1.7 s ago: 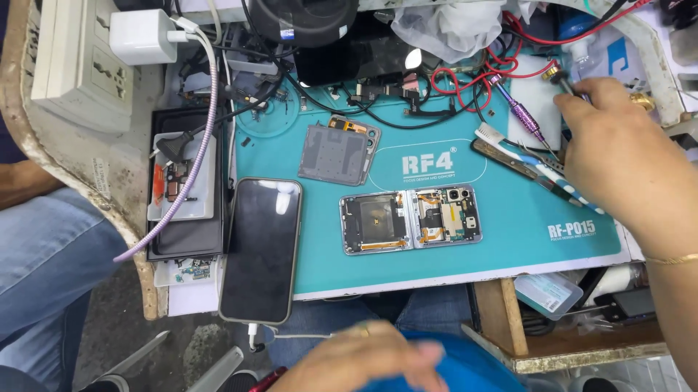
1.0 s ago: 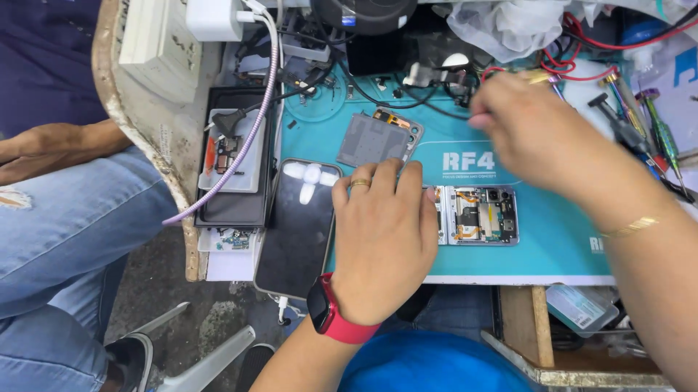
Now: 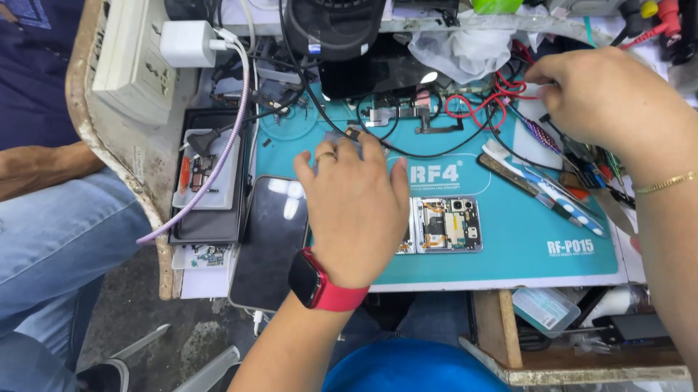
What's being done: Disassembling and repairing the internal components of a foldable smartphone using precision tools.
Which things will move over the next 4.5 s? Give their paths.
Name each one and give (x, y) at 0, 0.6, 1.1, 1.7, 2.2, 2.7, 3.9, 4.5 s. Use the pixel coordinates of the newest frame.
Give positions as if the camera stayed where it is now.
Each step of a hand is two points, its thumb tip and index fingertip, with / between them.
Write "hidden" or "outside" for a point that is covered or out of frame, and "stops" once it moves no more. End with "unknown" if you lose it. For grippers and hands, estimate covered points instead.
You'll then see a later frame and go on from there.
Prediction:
grey and red multimeter probe: hidden hidden hidden hidden hidden hidden (567, 186) (522, 229)
black test lead cable: (480, 131) (484, 128) (582, 121) (450, 165) (440, 172) (430, 176) (392, 168) (381, 156)
left hand: (405, 163)/(367, 138) (470, 184)/(460, 162) (511, 194)/(525, 151) (447, 130)/(500, 140) (406, 227)/(417, 201) (403, 250)/(413, 214) (378, 223)/(390, 205) (412, 242)/(392, 190)
right hand: (558, 86)/(535, 79) (537, 157)/(536, 162) (572, 68)/(554, 62) (509, 114)/(462, 114) (552, 140)/(554, 128) (616, 134)/(598, 130) (579, 156)/(562, 154) (484, 263)/(502, 240)

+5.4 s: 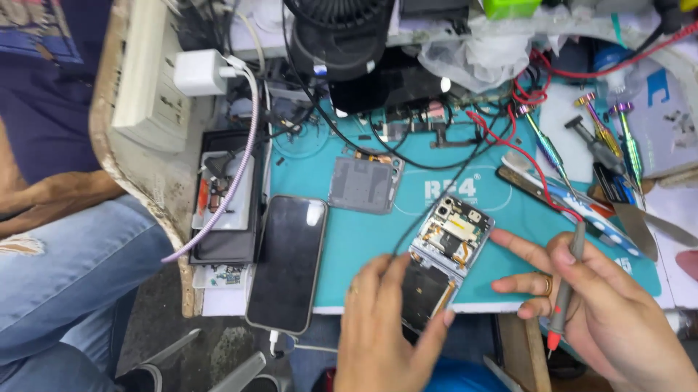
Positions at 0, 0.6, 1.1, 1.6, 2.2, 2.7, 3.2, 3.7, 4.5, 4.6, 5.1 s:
opened foldable smartphone: (438, 262) (449, 257) (458, 249) stops
grey and red multimeter probe: (566, 286) (558, 279) (623, 217) (542, 214) (524, 189) (526, 196) (527, 196) (519, 197) stops
black test lead cable: (420, 221) (442, 238) (432, 181) (477, 196) (423, 170) (435, 165) (466, 173) (478, 173) (481, 177) (480, 178) (481, 173)
left hand: (451, 310)/(405, 253) (471, 332)/(434, 280) (402, 229)/(423, 203) (393, 214)/(414, 204) (407, 228)/(407, 220) (415, 215)/(422, 203) (417, 215)/(427, 191) stops
right hand: (554, 253)/(555, 269) (550, 240)/(545, 258) (652, 158)/(595, 200) (541, 207)/(506, 211) (487, 186)/(471, 185) (480, 198)/(470, 189) stops

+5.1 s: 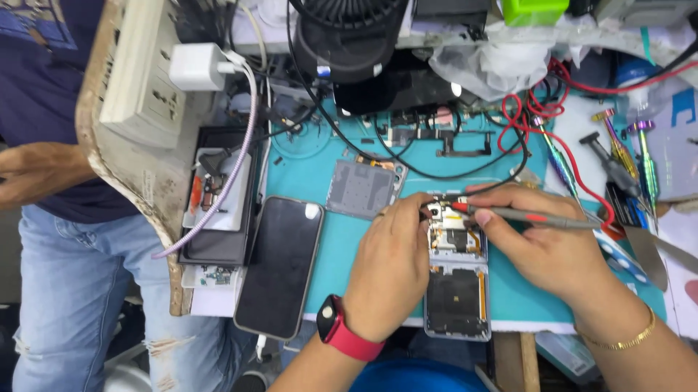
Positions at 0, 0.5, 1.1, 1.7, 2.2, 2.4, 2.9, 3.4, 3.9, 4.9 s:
grey and red multimeter probe: (526, 217) (527, 215) (525, 216) (527, 216) (530, 216) (541, 209) (525, 215) stops
black test lead cable: (487, 188) (482, 183) (494, 202) (489, 195) stops

